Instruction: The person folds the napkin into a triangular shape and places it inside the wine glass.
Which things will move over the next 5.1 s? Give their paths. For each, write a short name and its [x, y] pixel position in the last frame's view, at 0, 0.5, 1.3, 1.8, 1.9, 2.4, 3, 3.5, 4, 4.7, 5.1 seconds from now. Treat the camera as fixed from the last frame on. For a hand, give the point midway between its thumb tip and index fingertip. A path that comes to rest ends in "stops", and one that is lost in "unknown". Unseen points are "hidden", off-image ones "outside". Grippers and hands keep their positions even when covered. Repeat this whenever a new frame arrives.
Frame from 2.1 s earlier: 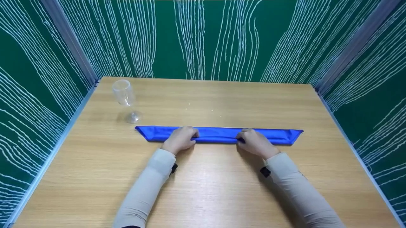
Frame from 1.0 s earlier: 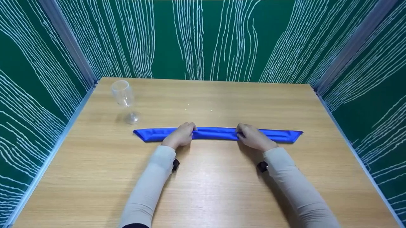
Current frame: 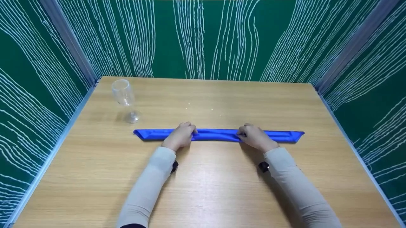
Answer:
left hand: [202, 133] [202, 133] [201, 135] [203, 138] [203, 137] [203, 132] [202, 128] [207, 128] [219, 128] stops
right hand: [246, 135] [247, 137] [249, 135] [247, 139] [247, 138] [247, 133] [247, 131] [246, 131] [247, 131] [235, 132] [233, 131]

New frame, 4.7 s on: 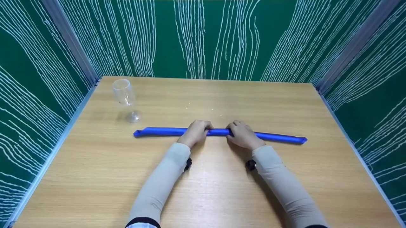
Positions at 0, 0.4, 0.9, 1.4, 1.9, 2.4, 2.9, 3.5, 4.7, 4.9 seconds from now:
blue satin napkin: [218, 132] [217, 132] [217, 131] [216, 129] [217, 117] [220, 104] [226, 94] [227, 100] [223, 104] [222, 104]
left hand: [219, 129] [219, 128] [217, 131] [217, 131] [219, 120] [224, 107] [232, 98] [238, 103] [236, 99] [235, 98]
right hand: [235, 131] [234, 130] [234, 131] [234, 131] [233, 120] [237, 108] [241, 96] [240, 95] [238, 96] [232, 105]

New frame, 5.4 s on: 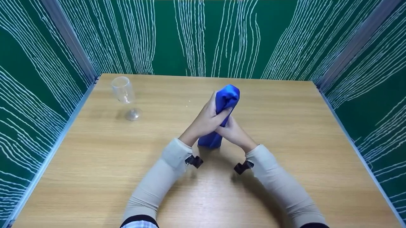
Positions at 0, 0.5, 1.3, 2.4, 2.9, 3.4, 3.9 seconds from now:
blue satin napkin: [225, 103] [225, 104] [236, 106] [264, 104] [273, 105] [280, 105] [281, 105]
clear wine glass: [126, 98] [126, 98] [126, 98] [126, 98] [126, 98] [129, 98] [152, 101]
left hand: [238, 99] [237, 101] [197, 107] [139, 105] [140, 102] [143, 101] [163, 104]
right hand: [219, 118] [222, 114] [236, 111] [262, 107] [270, 107] [276, 107] [277, 109]

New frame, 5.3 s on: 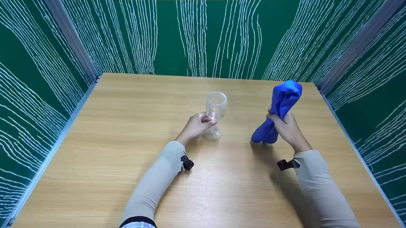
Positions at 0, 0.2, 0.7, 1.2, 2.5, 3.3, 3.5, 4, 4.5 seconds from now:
blue satin napkin: [281, 108] [281, 109] [280, 109] [275, 111] [250, 125] [250, 126] [250, 123] [255, 115] [261, 113]
clear wine glass: [215, 115] [217, 117] [218, 118] [221, 106] stops
left hand: [224, 119] [225, 120] [226, 121] [220, 121] [249, 122] [244, 122] [244, 120] [241, 113] [240, 118]
right hand: [277, 111] [276, 111] [276, 112] [277, 116] [261, 126] [252, 128] [254, 120] [250, 136] [258, 118]

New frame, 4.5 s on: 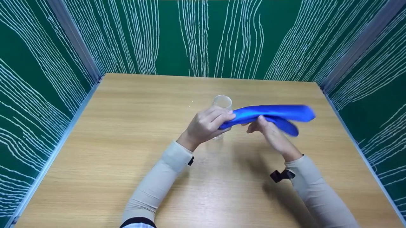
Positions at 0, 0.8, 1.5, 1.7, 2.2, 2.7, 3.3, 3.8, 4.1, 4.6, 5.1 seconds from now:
blue satin napkin: [263, 113] [274, 103] [280, 84] [275, 75] [257, 59] [245, 58] [235, 70] [232, 78] [232, 78] [230, 78] [222, 81]
left hand: [241, 118] [247, 121] [253, 104] [251, 97] [244, 83] [237, 80] [230, 91] [227, 96] [231, 94] [234, 84] [230, 86]
right hand: [260, 118] [267, 104] [259, 95] [256, 87] [245, 71] [237, 71] [229, 87] [227, 90] [230, 91] [239, 90] [236, 90]

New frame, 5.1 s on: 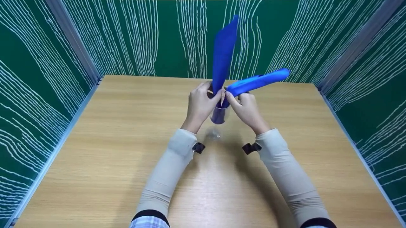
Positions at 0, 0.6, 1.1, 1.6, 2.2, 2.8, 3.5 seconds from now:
blue satin napkin: [221, 82] [216, 102] [217, 105] stops
left hand: [228, 87] [219, 91] [213, 96] [214, 102] [214, 113] [218, 102] [217, 100]
right hand: [234, 91] [238, 93] [240, 96] [239, 102] [247, 117] [247, 107] [244, 102]

